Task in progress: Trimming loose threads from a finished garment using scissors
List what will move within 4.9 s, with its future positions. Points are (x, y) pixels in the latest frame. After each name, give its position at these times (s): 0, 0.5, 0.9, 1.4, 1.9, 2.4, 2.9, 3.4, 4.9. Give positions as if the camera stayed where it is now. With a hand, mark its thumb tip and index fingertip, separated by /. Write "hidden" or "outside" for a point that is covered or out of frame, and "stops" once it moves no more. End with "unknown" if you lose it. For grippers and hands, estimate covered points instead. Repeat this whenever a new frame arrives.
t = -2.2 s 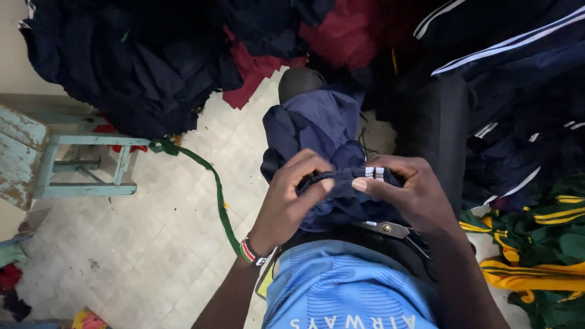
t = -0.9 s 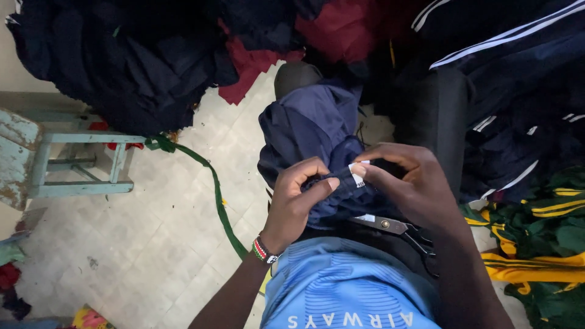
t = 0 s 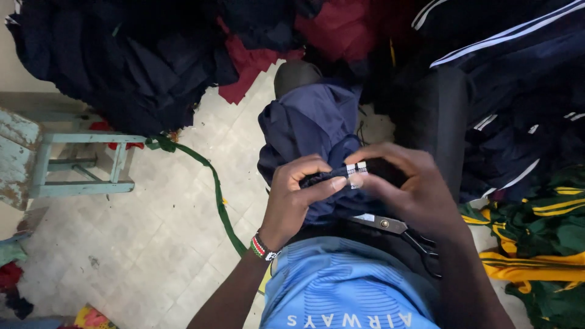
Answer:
navy track pants with white stripes: (315, 151) (312, 151) (312, 151) (309, 151) (309, 152) (307, 151) stops
left hand: (345, 177)/(331, 192) (356, 184)/(351, 181) (343, 182)/(341, 184) (345, 185)/(343, 186) (345, 183)/(341, 186) (296, 160)/(315, 165) (297, 154)/(302, 191) (330, 187)/(332, 183) (334, 186)/(313, 197)
right hand: (353, 179)/(348, 164) (361, 181)/(353, 170) (364, 168)/(361, 165) (357, 184)/(355, 178) (364, 176)/(356, 170) (359, 179)/(358, 170) (349, 186)/(348, 143) (360, 177)/(356, 170) (348, 184)/(347, 177)

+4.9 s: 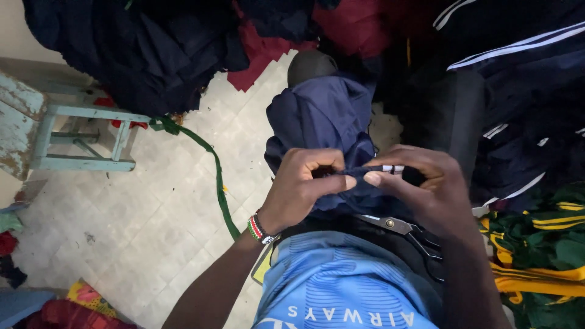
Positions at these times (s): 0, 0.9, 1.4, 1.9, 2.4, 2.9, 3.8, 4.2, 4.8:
left hand: (355, 180)/(332, 190) (351, 185)/(329, 190) (313, 148)/(316, 178) (357, 192)/(354, 178) (362, 176)/(357, 174) (361, 175)/(367, 159) (345, 174)/(343, 170) (356, 178)/(357, 167) (357, 180)/(354, 165)
right hand: (368, 180)/(367, 172) (367, 189)/(364, 171) (395, 182)/(401, 179) (369, 182)/(384, 191) (391, 170)/(387, 169) (378, 165)/(376, 161) (386, 182)/(387, 158) (369, 186)/(367, 167) (368, 185)/(367, 167)

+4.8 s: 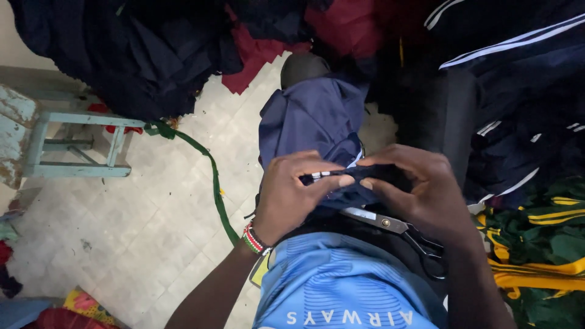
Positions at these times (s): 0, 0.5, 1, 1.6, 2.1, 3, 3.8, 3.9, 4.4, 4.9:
left hand: (351, 180)/(348, 164) (351, 180)/(344, 169) (337, 171)/(322, 177) (339, 171)/(328, 171) (323, 164)/(330, 168) (286, 155)/(290, 154) (323, 175)/(303, 186) (321, 174)/(286, 189) (332, 177)/(321, 186) (324, 170)/(317, 171)
right hand: (362, 184)/(360, 166) (351, 183)/(350, 163) (352, 183)/(353, 155) (359, 189)/(363, 158) (356, 183)/(357, 173) (374, 180)/(368, 170) (376, 180)/(377, 164) (374, 182)/(373, 167) (368, 189)/(369, 170) (368, 190)/(361, 172)

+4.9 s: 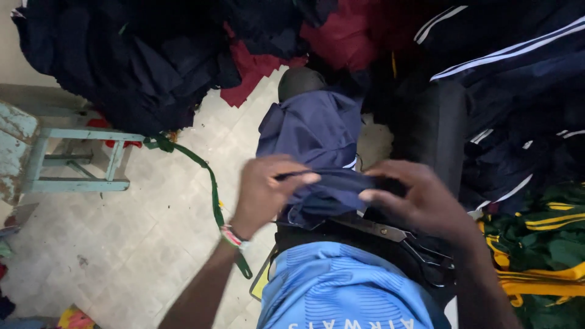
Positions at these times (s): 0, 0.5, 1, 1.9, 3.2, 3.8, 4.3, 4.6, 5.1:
navy track pants with white stripes: (315, 158) (313, 150) (328, 146) (334, 153) (358, 157) (321, 145) (314, 143) (321, 145) (325, 150)
left hand: (321, 177)/(316, 178) (341, 177)/(333, 184) (337, 182)/(336, 191) (320, 189)/(314, 191) (294, 169)/(290, 173) (303, 189)/(309, 183) (288, 180)/(287, 179) (293, 192)/(299, 174) (290, 196)/(297, 193)
right hand: (365, 196)/(358, 178) (360, 183)/(356, 170) (350, 198)/(370, 206) (360, 193)/(351, 186) (394, 187)/(385, 183) (370, 199)/(358, 187) (370, 201)/(363, 194) (374, 189)/(366, 179) (383, 201)/(373, 185)

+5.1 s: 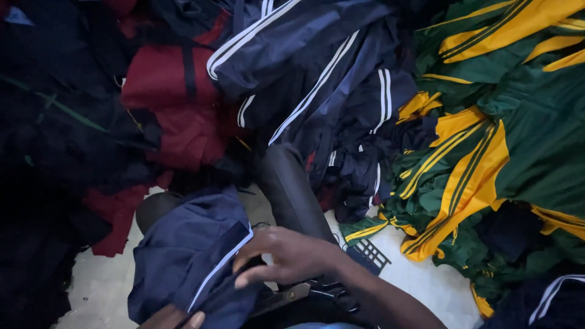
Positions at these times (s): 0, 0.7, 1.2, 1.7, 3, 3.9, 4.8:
navy track pants with white stripes: (194, 260) (193, 259) (190, 274) (178, 283) (170, 288) (176, 285) (185, 285)
left hand: (198, 319)/(205, 309) (206, 305)/(208, 298) (189, 315)/(186, 323) (189, 310)/(200, 309) (198, 305)/(197, 317) (219, 302)/(210, 320) (131, 327)/outside
right hand: (237, 289)/(231, 276) (227, 289)/(221, 281) (242, 300)/(230, 273) (229, 287)/(230, 292) (223, 305)/(215, 295) (215, 314)/(223, 307) (231, 310)/(240, 305)

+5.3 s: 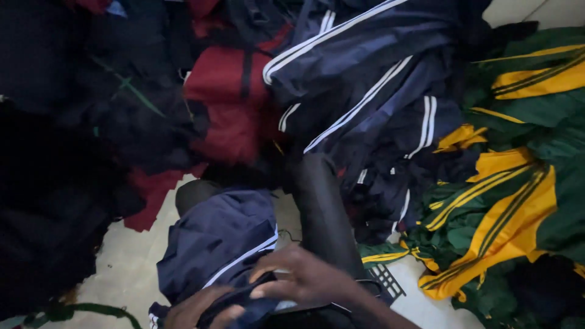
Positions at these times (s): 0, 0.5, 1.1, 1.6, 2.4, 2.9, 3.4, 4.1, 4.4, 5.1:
navy track pants with white stripes: (221, 256) (221, 249) (221, 249) (222, 244) (216, 254) (173, 262) (185, 256) (184, 264) (188, 262) (204, 259)
left hand: (239, 301)/(235, 290) (221, 294)/(223, 283) (218, 297)/(222, 283) (210, 284)/(213, 293) (212, 278)/(210, 287) (107, 254)/(114, 257) (130, 264)/(136, 271) (171, 282)/(183, 288) (202, 283)/(197, 285) (187, 296)/(184, 315)
right hand: (254, 295)/(249, 285) (243, 296)/(240, 289) (255, 283)/(254, 276) (236, 292)/(245, 290) (253, 298)/(247, 275) (199, 276)/(217, 261) (232, 265)/(230, 242) (227, 281)/(218, 266) (230, 274)/(227, 267) (249, 278)/(254, 275)

